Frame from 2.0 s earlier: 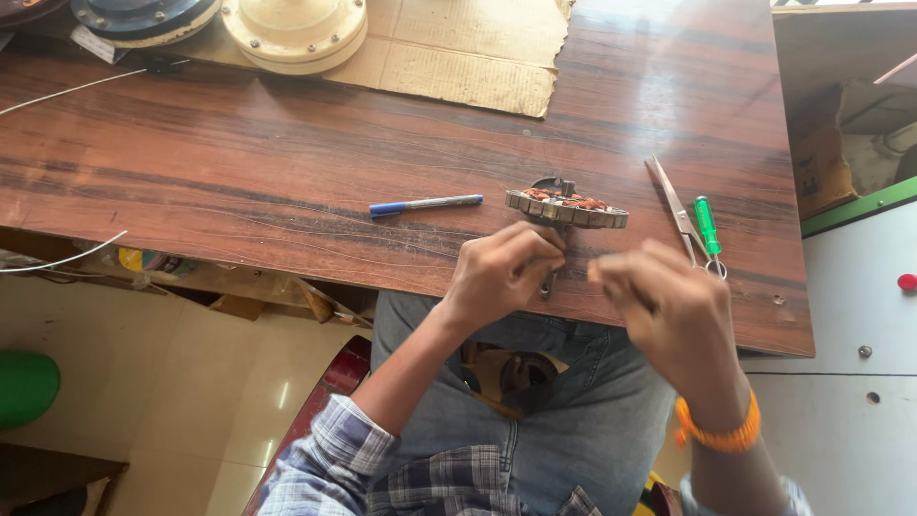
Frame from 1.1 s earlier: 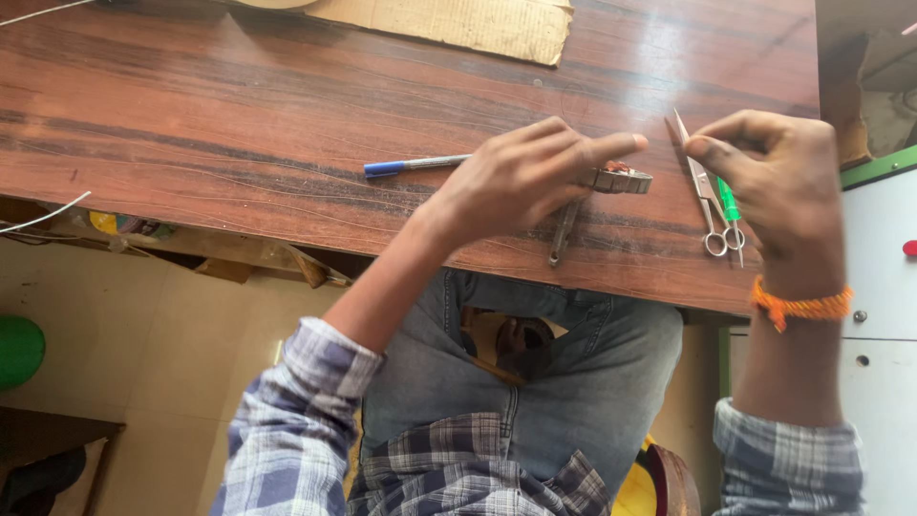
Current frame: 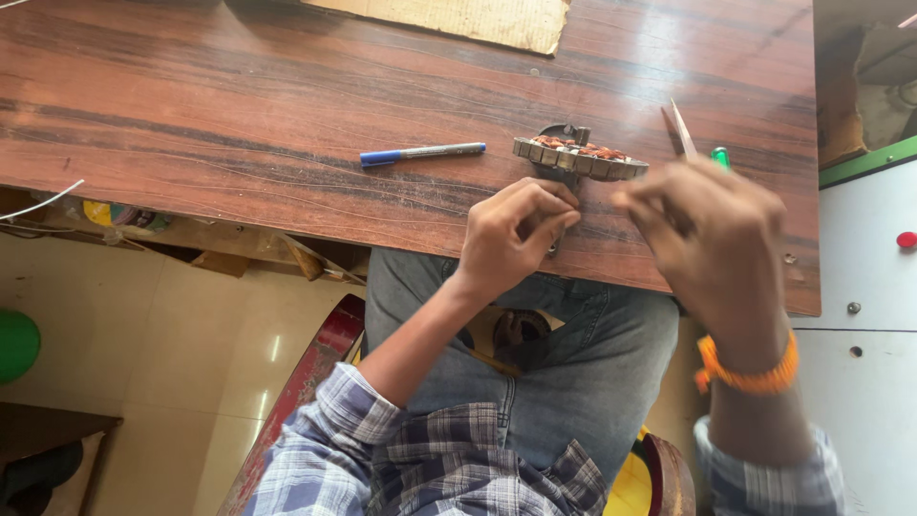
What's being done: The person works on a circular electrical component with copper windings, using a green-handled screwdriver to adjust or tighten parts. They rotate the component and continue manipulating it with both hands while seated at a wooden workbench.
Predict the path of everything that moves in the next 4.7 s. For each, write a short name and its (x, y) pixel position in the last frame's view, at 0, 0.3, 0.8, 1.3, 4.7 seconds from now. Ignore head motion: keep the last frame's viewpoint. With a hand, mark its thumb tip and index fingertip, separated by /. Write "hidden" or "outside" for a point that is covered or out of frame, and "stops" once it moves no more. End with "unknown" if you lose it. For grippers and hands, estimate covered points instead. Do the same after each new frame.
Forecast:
round motor stator with copper windings: (579, 156) (572, 155) (596, 166) (590, 164) (577, 156)
left hand: (573, 218)/(565, 213) (562, 190)/(559, 193) (592, 200)/(633, 141) (571, 179)/(615, 117) (422, 169)/(409, 184)
right hand: (616, 194)/(633, 194) (597, 123)/(602, 123) (671, 118)/(678, 113) (625, 217)/(621, 207) unknown

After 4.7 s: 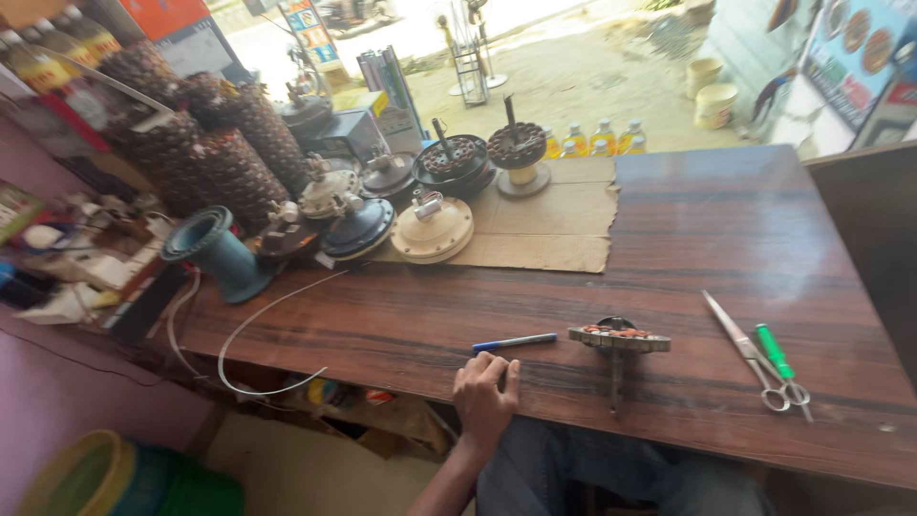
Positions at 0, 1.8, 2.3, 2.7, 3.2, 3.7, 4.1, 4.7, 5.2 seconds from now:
left hand: (518, 355)/(509, 367) (533, 408)/(523, 417) (527, 411)/(519, 419) (521, 422)/(515, 427) (511, 427)/(505, 431) (510, 430)/(503, 436) (532, 424)/(521, 408) (607, 390)/(635, 367) (637, 389)/(637, 380)

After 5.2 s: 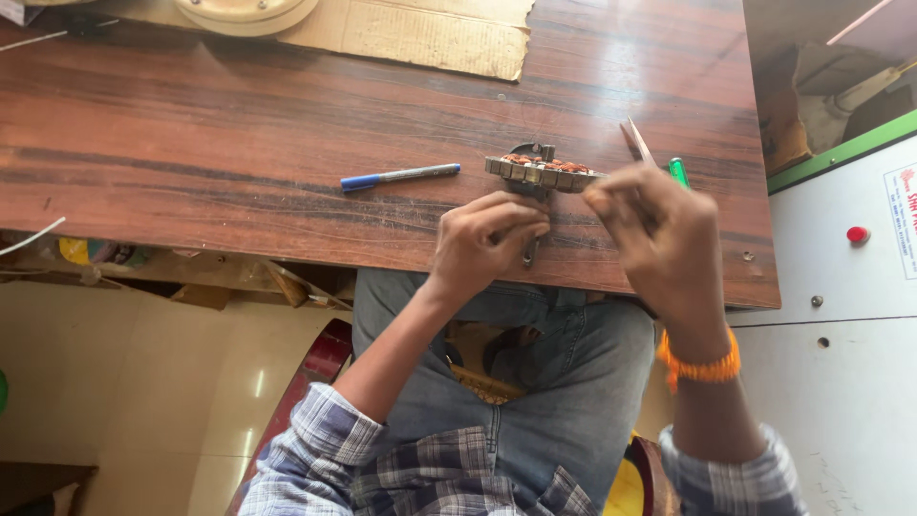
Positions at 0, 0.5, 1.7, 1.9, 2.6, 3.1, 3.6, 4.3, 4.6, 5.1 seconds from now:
left hand: (541, 227)/(542, 217) (548, 211)/(546, 209) (534, 200)/(566, 137) (535, 204)/(565, 130) (545, 238)/(542, 232) (539, 197)/(539, 200) (546, 198)/(581, 127) (544, 225)/(544, 218) (548, 219)/(541, 219) (550, 197)/(542, 200)
right hand: (592, 196)/(594, 198) (572, 106)/(577, 111) (639, 173)/(633, 187) (569, 251)/(571, 250) (593, 246)/(589, 241) (580, 130)/(586, 129) (646, 159)/(644, 165) (582, 270)/(580, 259) (581, 186)/(588, 182) (609, 135)/(613, 134)

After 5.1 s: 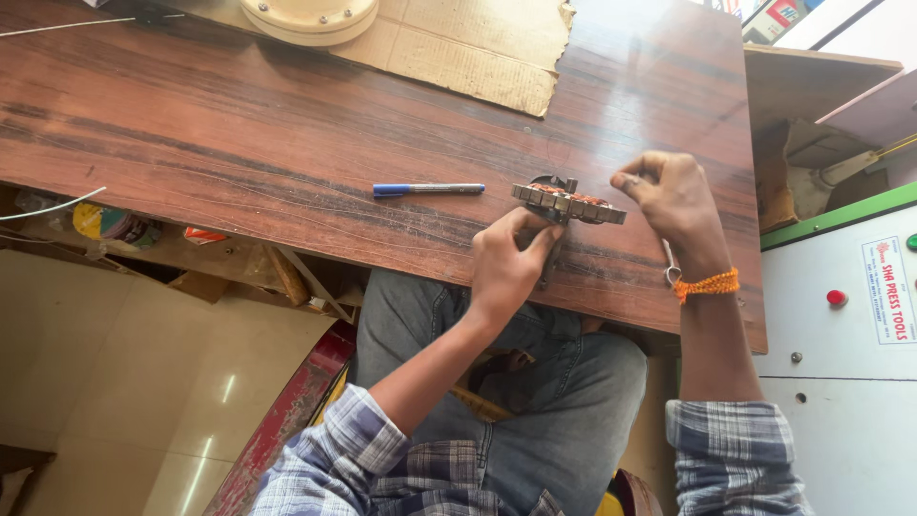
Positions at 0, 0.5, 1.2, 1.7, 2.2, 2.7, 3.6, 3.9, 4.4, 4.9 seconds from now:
left hand: (559, 227)/(551, 229) (561, 227)/(599, 166) (547, 232)/(594, 178) (533, 261)/(555, 251) (548, 243)/(544, 249) (563, 227)/(557, 228) (559, 224)/(582, 192) (564, 226)/(589, 194) (529, 238)/(572, 237) (550, 244)/(544, 246)
right hand: (617, 178)/(620, 177) (676, 205)/(671, 208) (558, 298)/(560, 296) (561, 337)/(559, 325) (578, 180)/(585, 179) (611, 157)/(616, 156) (565, 279)/(571, 273) (562, 290)/(565, 286) (551, 333)/(548, 323) (581, 184)/(585, 183)

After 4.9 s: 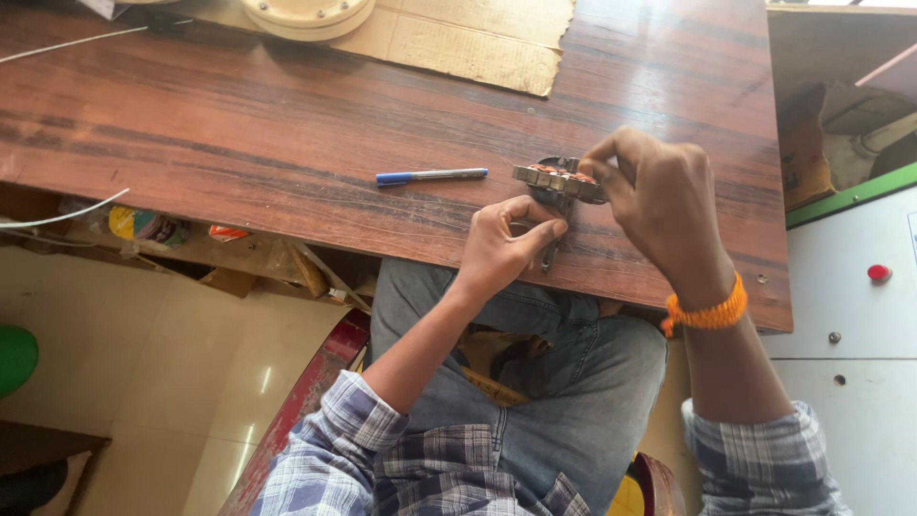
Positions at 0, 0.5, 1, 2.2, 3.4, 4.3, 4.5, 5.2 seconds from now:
round motor stator with copper windings: (565, 182) (576, 183) (580, 190) (570, 190) (553, 197) (548, 195) (552, 194) (561, 196)
left hand: (561, 226)/(555, 229) (567, 205)/(563, 211) (581, 209)/(615, 137) (560, 205)/(585, 171) (568, 156)/(569, 156) (543, 175)/(562, 162) (542, 189)/(570, 169) (546, 178)/(601, 176)
right hand: (587, 163)/(592, 162) (595, 134)/(602, 134) (670, 145)/(675, 140) (545, 320)/(539, 311) (520, 345)/(515, 337) (536, 343)/(532, 333) (534, 345)/(529, 334) (535, 336)/(526, 323)

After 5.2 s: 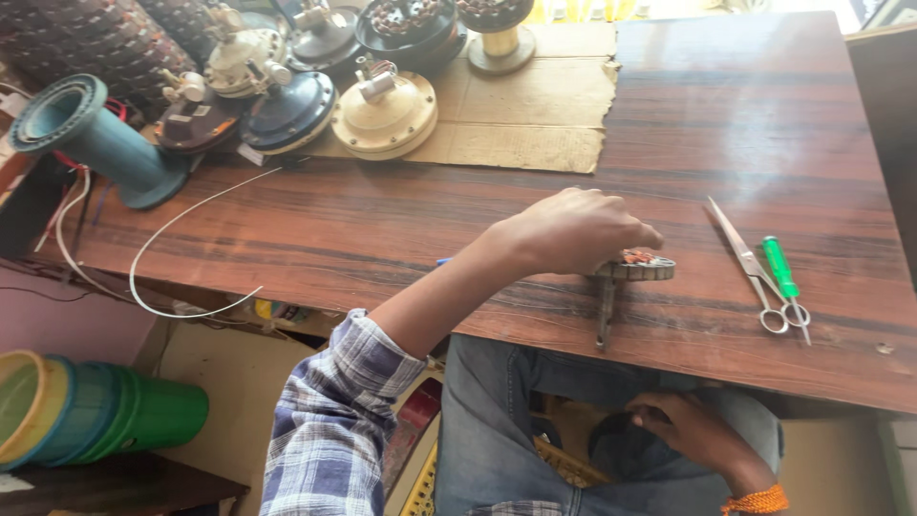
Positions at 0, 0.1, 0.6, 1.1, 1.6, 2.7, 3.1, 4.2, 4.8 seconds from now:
green-handled screwdriver: (785, 280) (785, 280) (785, 280) (785, 280) (785, 280) (785, 280) (785, 277) (672, 263) (638, 252)
left hand: (604, 247)/(665, 240) (604, 245)/(665, 239) (617, 247)/(658, 252) (648, 260)/(703, 233) (628, 243)/(684, 240) outside/(599, 509) (554, 515)/(584, 486) outside/(595, 484) outside/(606, 495)
right hand: (619, 411)/(609, 396) (618, 412)/(609, 394) (616, 411)/(611, 395) (619, 417)/(615, 406) (615, 420)/(611, 406) (623, 482)/(624, 459) (808, 319)/(827, 290) (725, 334)/(779, 327) (670, 331)/(704, 284)

